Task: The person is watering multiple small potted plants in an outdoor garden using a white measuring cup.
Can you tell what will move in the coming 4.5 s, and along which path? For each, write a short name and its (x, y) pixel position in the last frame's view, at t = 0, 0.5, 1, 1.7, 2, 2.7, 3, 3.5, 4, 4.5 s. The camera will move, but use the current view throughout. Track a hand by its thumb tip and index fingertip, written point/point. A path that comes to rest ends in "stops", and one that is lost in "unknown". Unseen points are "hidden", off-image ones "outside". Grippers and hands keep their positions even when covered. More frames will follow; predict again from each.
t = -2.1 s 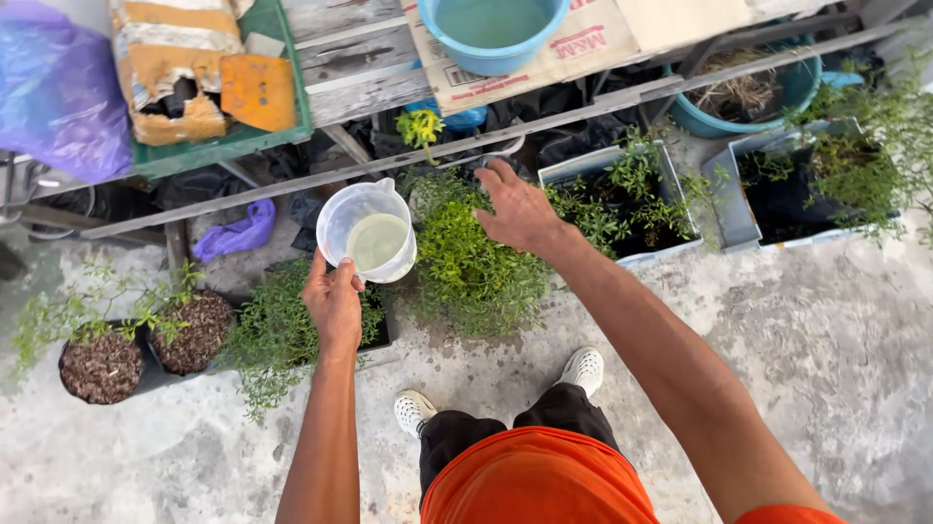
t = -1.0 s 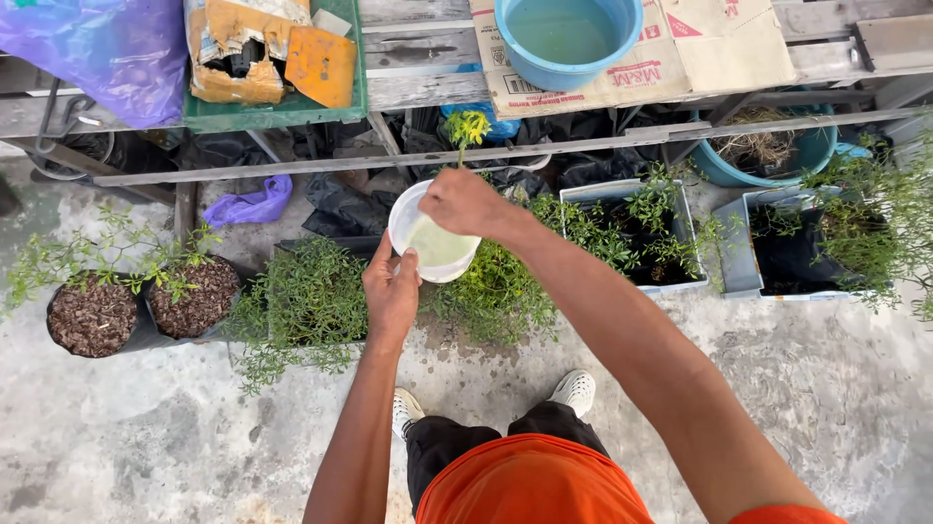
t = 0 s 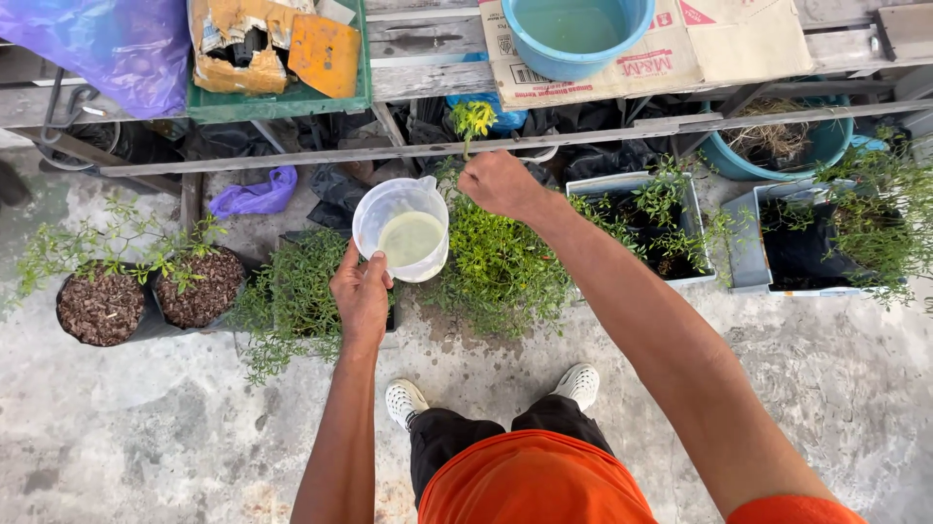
translucent white measuring cup: (401, 230) (418, 196) (400, 201) (390, 211) (368, 227) (385, 231) (412, 234) (432, 218) (442, 221) (501, 211)
left hand: (383, 255)/(367, 227) (395, 222)/(384, 194) (376, 228)/(365, 200) (368, 240)/(353, 212) (348, 257)/(331, 225) (367, 260)/(351, 230) (393, 259)/(381, 231) (413, 241)/(397, 210) (421, 244)/(403, 213) (473, 236)/(457, 196)
right hand: (465, 177)/(477, 184) (512, 157)/(533, 170) (516, 192)/(511, 192) (526, 214)/(533, 161) (510, 194)/(497, 125) (485, 261)/(483, 243) (551, 219)/(550, 217) (523, 178)/(529, 179) (483, 182)/(490, 176) (485, 255)/(494, 240)

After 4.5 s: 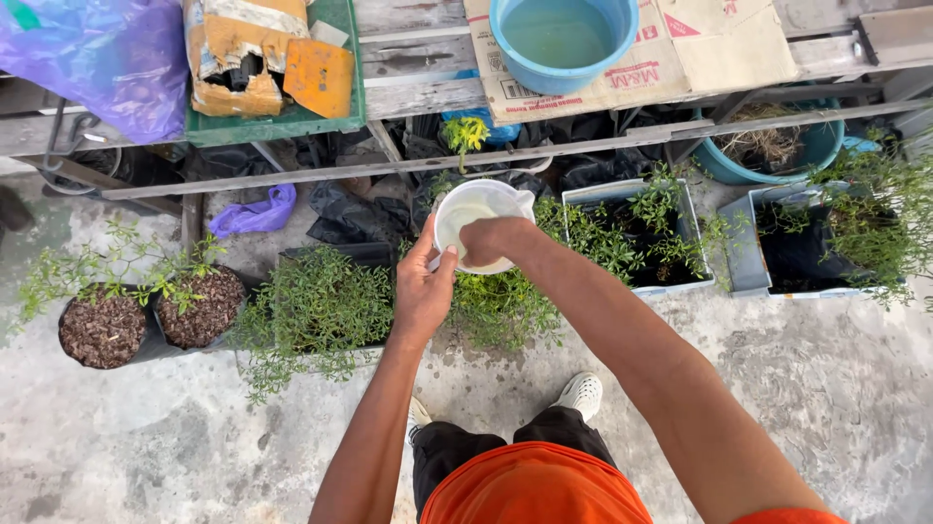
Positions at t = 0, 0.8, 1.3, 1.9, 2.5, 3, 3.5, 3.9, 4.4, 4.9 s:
translucent white measuring cup: (481, 224) (412, 234) (404, 236) (408, 235) (411, 234) (440, 210) (470, 202) (409, 205) (389, 199) (394, 210)
left hand: (454, 251)/(437, 212) (392, 256)/(377, 227) (386, 261)/(368, 231) (390, 261)/(373, 232) (391, 259)/(374, 230) (420, 233)/(396, 198) (444, 219)/(432, 183) (391, 223)/(375, 195) (369, 224)/(355, 197) (374, 234)/(361, 207)
right hand: (470, 267)/(479, 251) (447, 158)/(463, 167) (447, 183)/(465, 189) (477, 141)/(500, 158) (471, 192)/(497, 197) (429, 211)/(439, 199) (444, 216)/(440, 218) (437, 154)/(454, 168) (439, 170)/(453, 184) (458, 141)/(476, 158)

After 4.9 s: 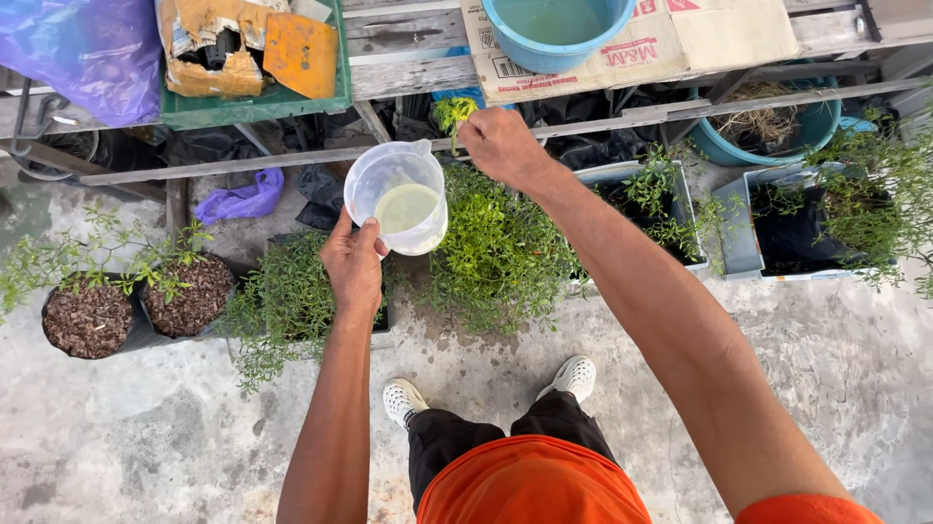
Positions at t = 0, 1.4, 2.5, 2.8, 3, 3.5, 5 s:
translucent white measuring cup: (397, 198) (430, 188) (418, 146) (381, 175) (375, 186) (384, 213) (406, 234)
left hand: (375, 222)/(363, 194) (408, 220)/(379, 185) (399, 168)/(385, 137) (363, 197)/(345, 169) (357, 211)/(339, 182) (365, 243)/(345, 211) (384, 271)/(363, 239)
right hand: (464, 127)/(482, 145) (483, 154)/(482, 146) (444, 122)/(461, 150) (440, 121)/(461, 143) (442, 123)/(464, 138) (453, 176)/(475, 187) (496, 218)/(479, 167)

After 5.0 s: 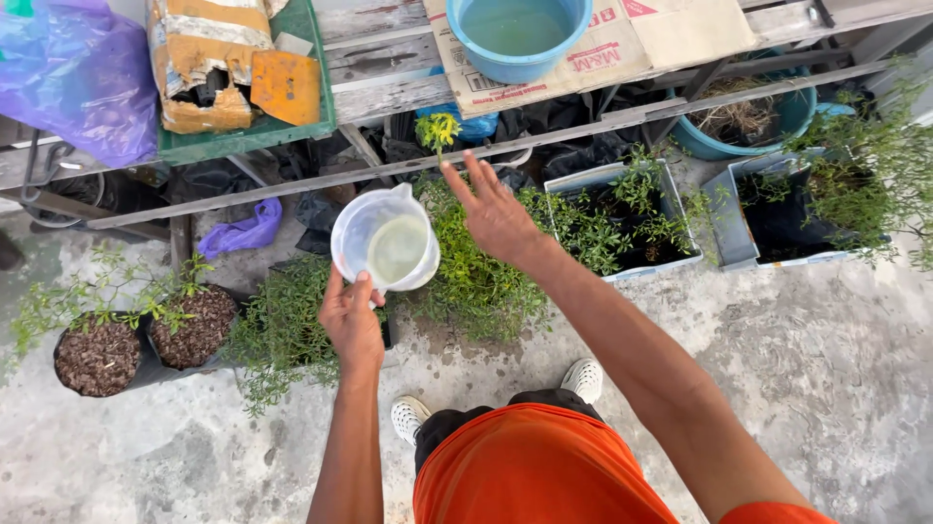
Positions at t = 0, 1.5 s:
translucent white measuring cup: (385, 240) (428, 229)
left hand: (366, 276)/(345, 249) (415, 257)/(388, 230)
right hand: (472, 218)/(449, 171) (479, 213)/(472, 171)

